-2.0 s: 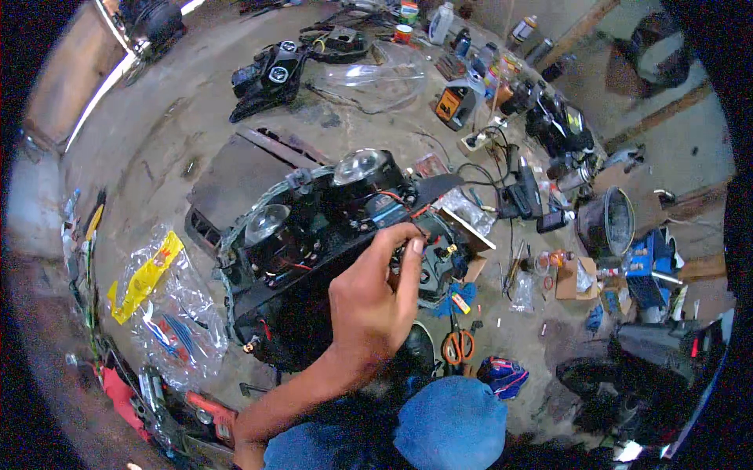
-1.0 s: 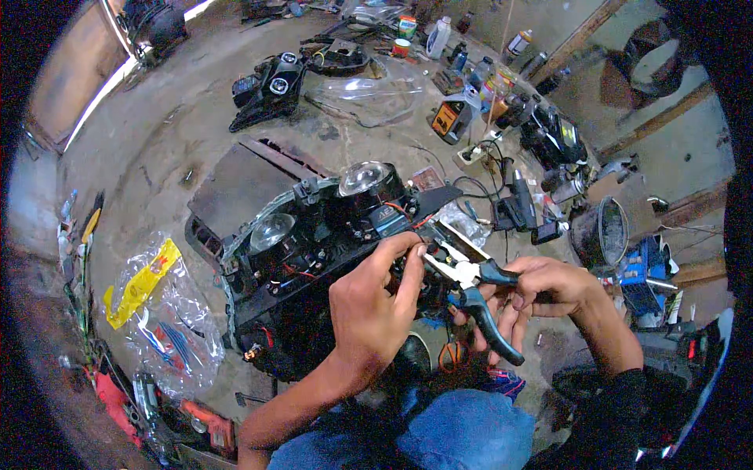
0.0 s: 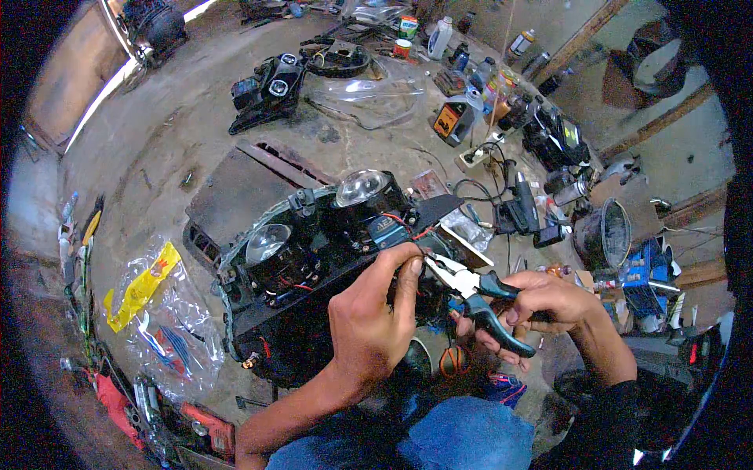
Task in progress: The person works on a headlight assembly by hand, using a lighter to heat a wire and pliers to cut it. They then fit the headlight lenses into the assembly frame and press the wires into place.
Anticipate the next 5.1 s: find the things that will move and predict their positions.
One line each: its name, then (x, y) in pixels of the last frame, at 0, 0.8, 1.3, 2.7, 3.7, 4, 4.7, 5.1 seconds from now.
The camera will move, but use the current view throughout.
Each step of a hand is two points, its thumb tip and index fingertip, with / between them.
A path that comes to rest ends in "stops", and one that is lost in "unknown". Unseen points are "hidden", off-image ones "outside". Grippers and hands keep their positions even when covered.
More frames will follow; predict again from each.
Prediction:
pliers with teal and black handles: (469, 286) (475, 283) (478, 269) (468, 290) (473, 275) (479, 272) (475, 292) (464, 290)
right hand: (513, 326)/(468, 324) (518, 314)/(473, 314) (488, 287)/(487, 276) (487, 300)/(455, 322) (484, 288)/(475, 304) (479, 304)/(500, 259) (493, 323)/(463, 298) (481, 312)/(442, 315)

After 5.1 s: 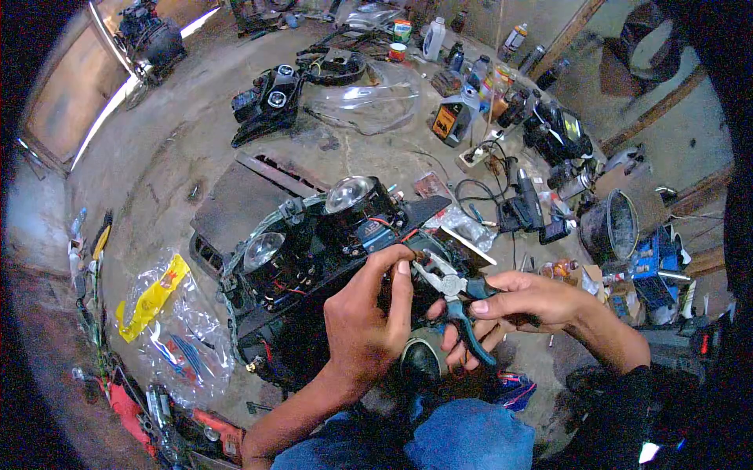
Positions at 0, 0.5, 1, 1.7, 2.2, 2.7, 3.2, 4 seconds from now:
pliers with teal and black handles: (455, 290) (458, 292) (462, 288) (465, 272) (472, 246) (521, 337) (460, 376) hidden
left hand: (403, 268)/(405, 256) (405, 268)/(404, 255) (408, 264)/(406, 254) (403, 260)/(404, 253) (405, 261)/(404, 258) (412, 266)/(408, 259) (408, 265)/(401, 258) (403, 278)/(384, 260)
right hand: (471, 311)/(435, 315) (468, 315)/(442, 322) (476, 303)/(448, 320) (466, 301)/(473, 255) (516, 252)/(470, 243) (516, 353)/(526, 326) (463, 391)/(468, 379) (424, 267)/(422, 247)

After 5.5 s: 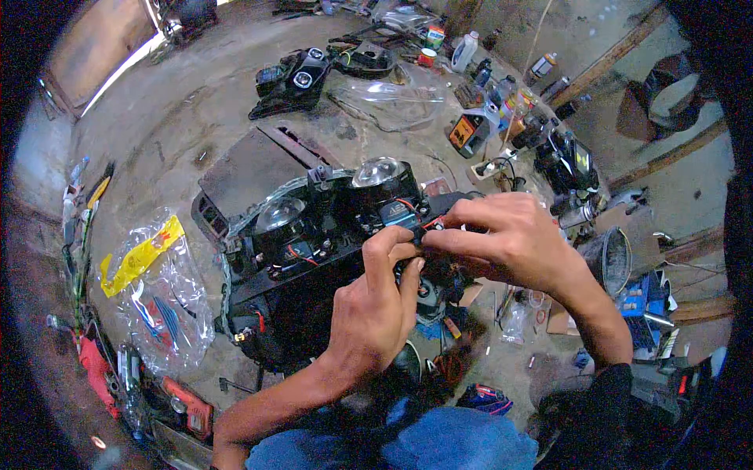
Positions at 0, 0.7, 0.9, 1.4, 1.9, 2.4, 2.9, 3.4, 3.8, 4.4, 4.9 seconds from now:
left hand: (418, 264)/(394, 229) (418, 260)/(396, 233) (419, 261)/(396, 231) (412, 270)/(407, 246) (422, 261)/(415, 241) (425, 257)/(413, 245) (422, 262)/(411, 246) (424, 259)/(417, 247) (424, 254)/(416, 244) (424, 247)/(450, 229) (422, 254)/(438, 239)
right hand: (458, 254)/(435, 237) (438, 259)/(432, 234) (437, 259)/(433, 234) (441, 257)/(434, 234) (441, 255)/(437, 233) (444, 256)/(445, 234) (442, 259)/(443, 237) (472, 227)/(462, 204) (418, 268)/(433, 243) (426, 261)/(434, 253) (422, 263)/(437, 251)

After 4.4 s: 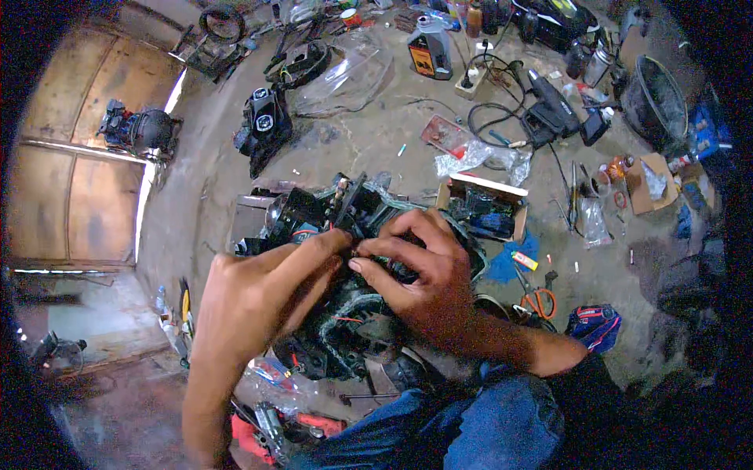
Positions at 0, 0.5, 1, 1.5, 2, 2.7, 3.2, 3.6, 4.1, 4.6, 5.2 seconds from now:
thin red and black wire: (352, 250) (354, 256) (352, 258) (351, 257) (349, 258) (347, 257) (345, 257) (347, 260) (350, 260) (371, 258) (355, 261)
left hand: (328, 267)/(341, 236) (338, 270)/(343, 248) (333, 283)/(342, 257) (332, 276)/(344, 257) (329, 272)/(344, 258) (322, 277)/(335, 250) (319, 276)/(327, 254) (314, 278)/(331, 250) (314, 281)/(332, 250) (329, 286)/(354, 252) (327, 272)/(334, 248)
right hand: (361, 266)/(369, 252) (362, 268)/(368, 249) (364, 272)/(367, 253) (362, 275)/(364, 254) (362, 275)/(364, 253) (356, 273)/(361, 251) (354, 272)/(359, 257) (352, 274)/(356, 252) (364, 273)/(363, 258) (370, 264)/(385, 240) (367, 271)/(373, 251)

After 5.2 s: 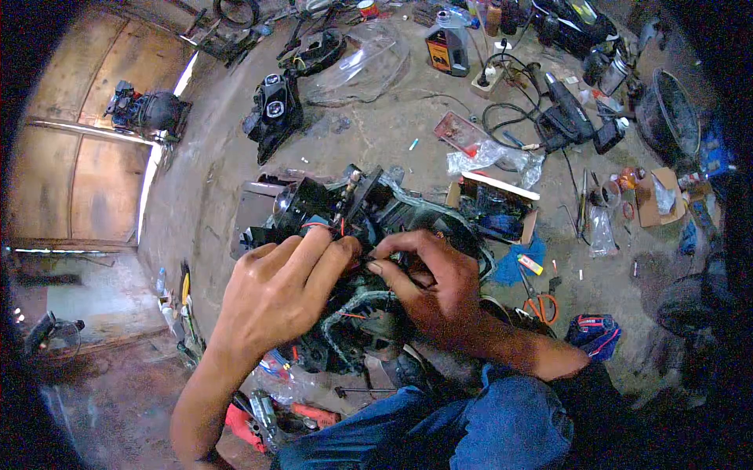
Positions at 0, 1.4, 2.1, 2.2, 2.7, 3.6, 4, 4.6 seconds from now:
orange and yellow lighter: (531, 264) (527, 266) (396, 303) (353, 313) (347, 294) (360, 283) (369, 281) (369, 277)
thin red and black wire: (365, 257) (367, 232) stops
left hand: (335, 268)/(344, 243) (249, 436)/(248, 429) (286, 469)/(293, 455) (288, 468)/(295, 455) (281, 466)/(294, 455) (288, 461)/(304, 451) (288, 463)/(304, 453) (291, 463)/(311, 453)
right hand: (376, 268)/(384, 248) (532, 270)/(535, 258) (452, 258)/(443, 223) (409, 268)/(403, 235) (390, 261)/(391, 241) (391, 253)/(394, 244) stops

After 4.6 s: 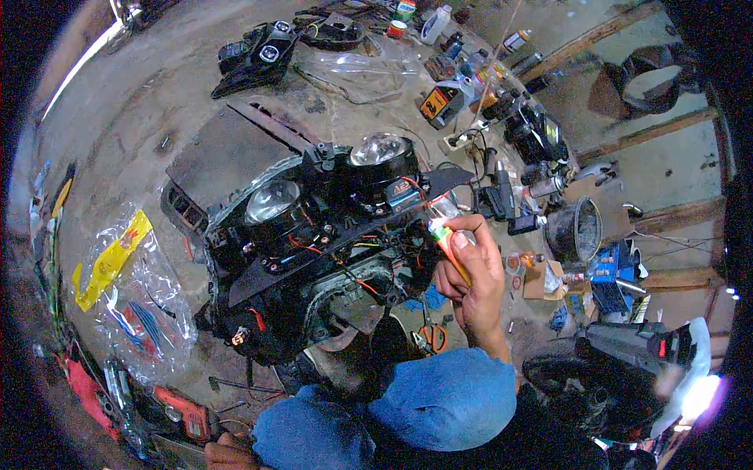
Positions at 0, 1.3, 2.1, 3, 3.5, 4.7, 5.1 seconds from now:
orange and yellow lighter: (448, 248) (437, 308) (437, 304) (449, 302) stops
black bracket with two projector lenses: (342, 219) (342, 219) (342, 219) (342, 219) (345, 210) (331, 203) (327, 214)
thin red and black wire: (420, 214) (424, 223) (416, 228) (426, 203) (426, 203) (423, 203) (424, 216)
left hand: outside/(266, 464) (436, 234)/(417, 230) (429, 240)/(411, 232) (199, 248)/(201, 311) (253, 259)/(255, 298) (226, 255)/(231, 270) (215, 254)/(226, 267)
right hand: (462, 234)/(447, 227) (429, 307)/(427, 302) (431, 301)/(427, 297) (516, 202)/(495, 197) (453, 165)/(425, 151) (444, 162)/(421, 144) (444, 175)/(423, 152)

